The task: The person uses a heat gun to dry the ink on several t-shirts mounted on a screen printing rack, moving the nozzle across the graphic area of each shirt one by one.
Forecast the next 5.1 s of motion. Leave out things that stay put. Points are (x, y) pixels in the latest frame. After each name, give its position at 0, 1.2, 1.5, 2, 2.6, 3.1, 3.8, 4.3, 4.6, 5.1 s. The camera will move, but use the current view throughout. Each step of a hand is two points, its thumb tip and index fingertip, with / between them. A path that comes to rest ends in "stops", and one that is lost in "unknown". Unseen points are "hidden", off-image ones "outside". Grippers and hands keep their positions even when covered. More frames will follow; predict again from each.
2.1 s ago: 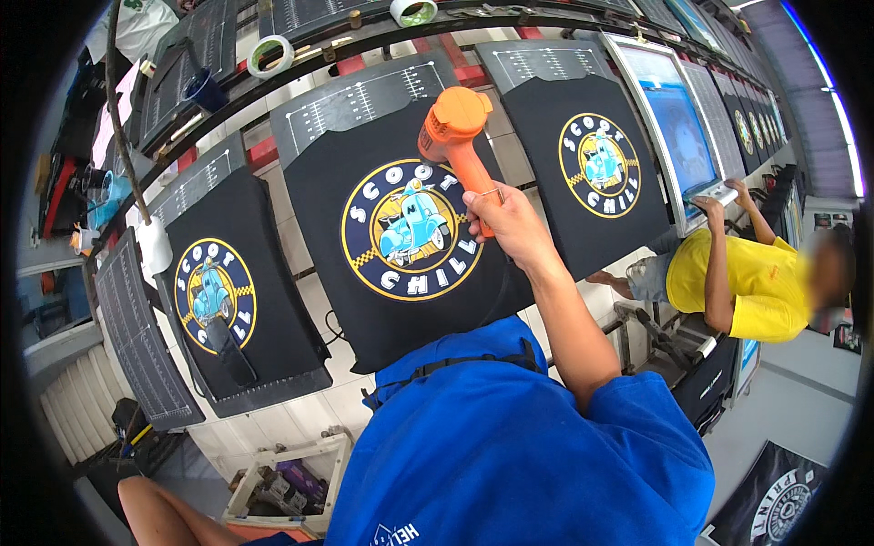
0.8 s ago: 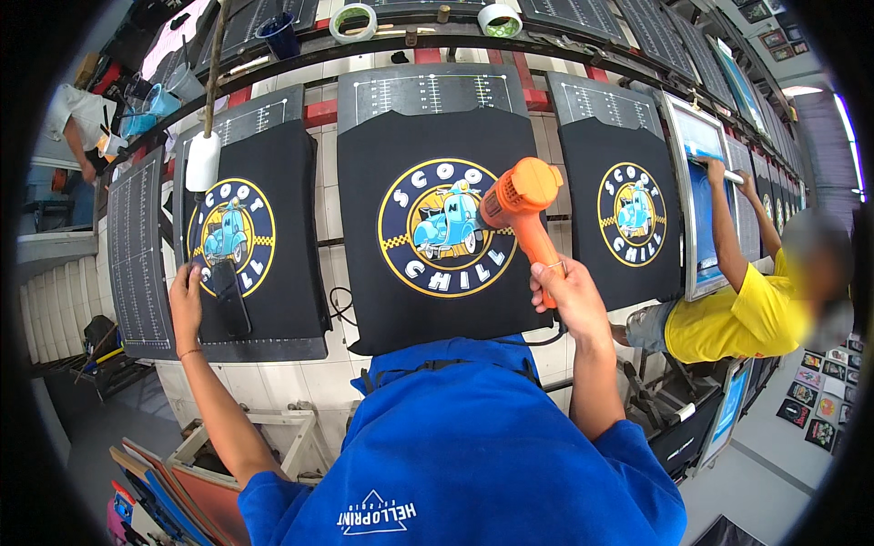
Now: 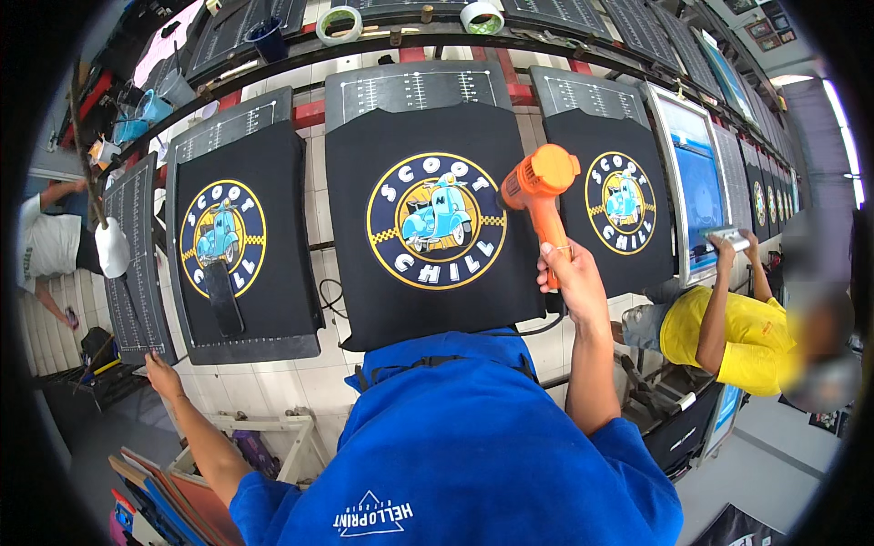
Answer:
orange heat gun: (541, 192) (540, 217) (545, 226) (526, 223) (525, 233) (537, 251) (522, 246) (509, 259) (526, 256) (504, 275)
power cord with white socket: (112, 247) (256, 167) (293, 183) (269, 165) (278, 168) (290, 180) stops
left hand: (151, 353)/(145, 354) (245, 339)/(239, 365) stops
right hand: (543, 246)/(539, 252) (561, 267)/(556, 268) (564, 277)/(561, 278) (547, 278)/(545, 278) (547, 288)/(545, 285) (563, 301)/(560, 301) (548, 298)/(546, 298) (543, 310)/(541, 306) (554, 309)/(550, 306) (540, 326)/(536, 320)

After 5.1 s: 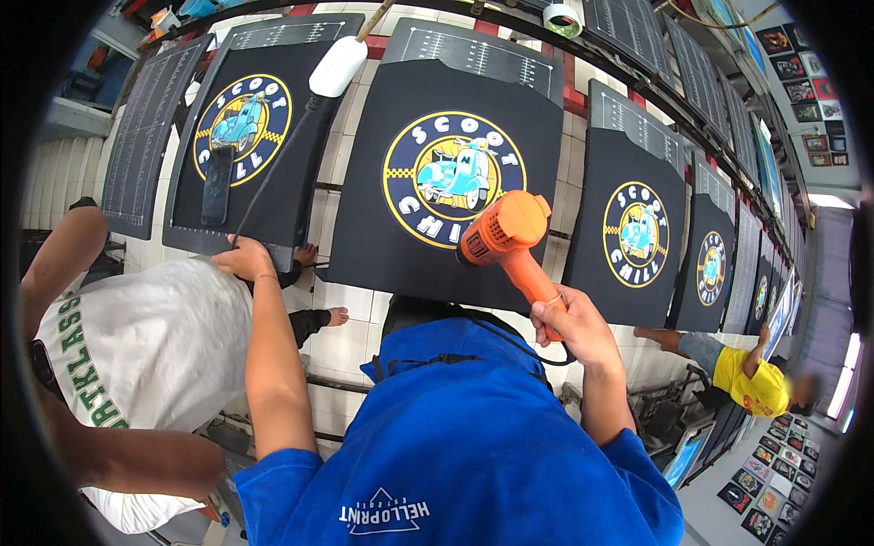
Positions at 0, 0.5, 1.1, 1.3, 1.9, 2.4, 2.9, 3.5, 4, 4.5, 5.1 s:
orange heat gun: (509, 243) (479, 238) (517, 212) (515, 230) (483, 229) (479, 206) (438, 219) (535, 191) (533, 166) (521, 131) (496, 119)
power cord with white socket: (337, 67) (347, 71) (344, 68) (344, 72) (347, 72) (347, 69) (342, 73) (344, 77) (350, 89) (350, 97) (361, 95)
right hand: (530, 307)/(527, 302) (501, 302)/(496, 293) (523, 278)/(520, 276) (537, 287)/(533, 286) (512, 285)/(509, 282) (487, 275)/(484, 266) (460, 282)/(456, 272) (537, 251)/(534, 249) (541, 219)/(538, 226) (528, 181)/(523, 190) (505, 169)/(502, 179)

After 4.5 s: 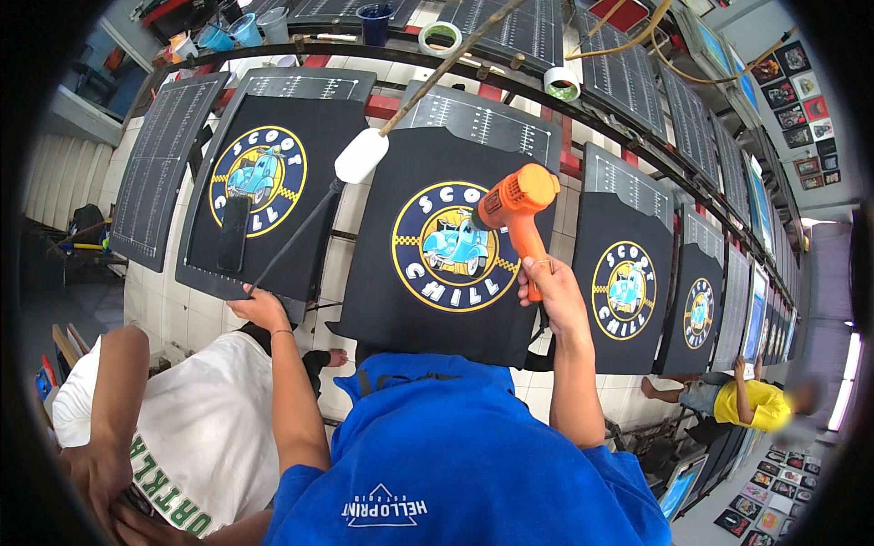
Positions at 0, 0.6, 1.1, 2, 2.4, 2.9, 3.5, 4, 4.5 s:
orange heat gun: (519, 212) (498, 200) (463, 203) (458, 255) (482, 264) (523, 274) (574, 304) (677, 330) (702, 302)
power cord with white socket: (361, 156) (371, 155) (373, 154) (373, 145) (372, 142) (371, 140) (338, 154) (435, 232) (454, 208)
left hand: (245, 286)/(228, 298) (246, 285)/(227, 299) (246, 284)/(227, 298) (246, 284)/(227, 300) (246, 282)/(227, 301) (246, 282)/(227, 298) (259, 312)/(253, 317) (373, 384)/(373, 389) (418, 382)/(413, 385)
right hand: (523, 258)/(519, 264) (504, 248)/(501, 254) (477, 256)/(476, 262) (481, 309)/(480, 308) (501, 320)/(500, 315) (526, 328)/(525, 325) (583, 355)/(575, 351) (671, 361)/(663, 356) (697, 332)/(689, 324)

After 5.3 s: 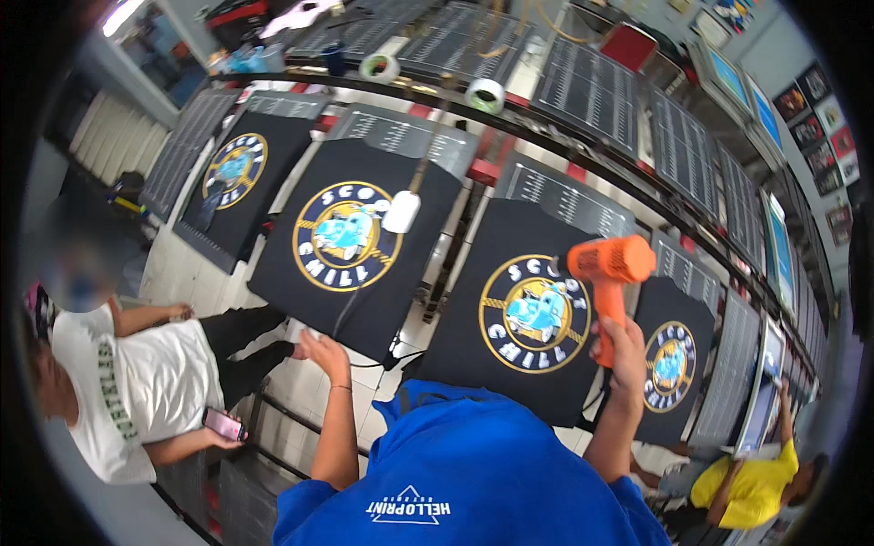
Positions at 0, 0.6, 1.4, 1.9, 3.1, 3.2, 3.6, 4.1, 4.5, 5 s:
orange heat gun: (609, 276) (642, 282) (605, 265) (599, 260) (594, 256) (591, 253) (579, 247) (588, 252) (601, 261) (602, 274)
left hand: (320, 339)/(304, 329) (548, 477)/(540, 439) (377, 305)/(352, 292) (351, 316)/(335, 304) (351, 317)/(345, 320) stops
right hand: (604, 319)/(597, 317) (630, 317)/(624, 316) (611, 295)/(606, 300) (602, 293)/(596, 296) (588, 291)/(582, 288) (585, 290)/(580, 287) (577, 285)/(570, 283) (581, 290)/(577, 287) (597, 295)/(591, 294) (599, 309)/(594, 311)

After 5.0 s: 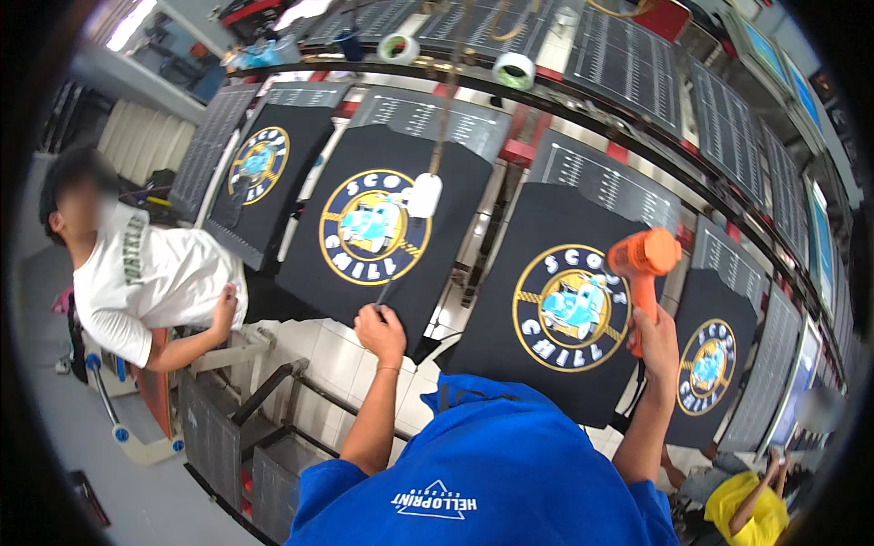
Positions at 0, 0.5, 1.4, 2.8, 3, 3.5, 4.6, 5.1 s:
orange heat gun: (642, 269) (645, 276) (645, 270) (611, 251) (609, 244) (592, 241) (598, 266) (630, 275)
right hand: (637, 308)/(632, 309) (638, 318)/(634, 316) (634, 314)/(631, 312) (608, 296)/(605, 296) (607, 289)/(603, 287) (595, 285)/(592, 287) (601, 312)/(598, 309) (627, 320)/(622, 315)

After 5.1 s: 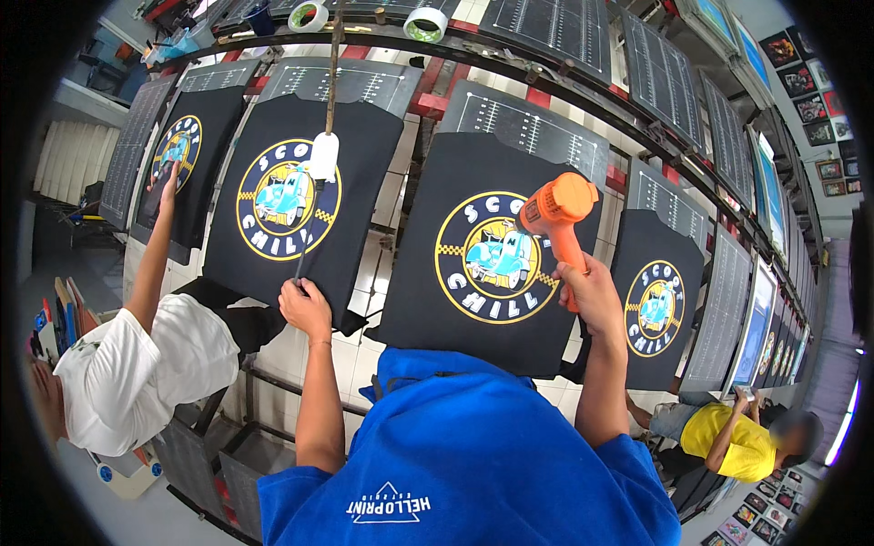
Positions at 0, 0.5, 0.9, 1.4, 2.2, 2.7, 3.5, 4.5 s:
orange heat gun: (560, 220) (528, 214) (509, 196) (500, 187) (483, 202) (488, 203) (509, 223) (481, 222)
right hand: (561, 266)/(556, 261) (538, 260)/(531, 258) (514, 244)/(511, 240) (508, 235)/(505, 230) (493, 250)/(492, 247) (492, 254)/(494, 251) (520, 270)/(518, 264) (495, 271)/(496, 268)

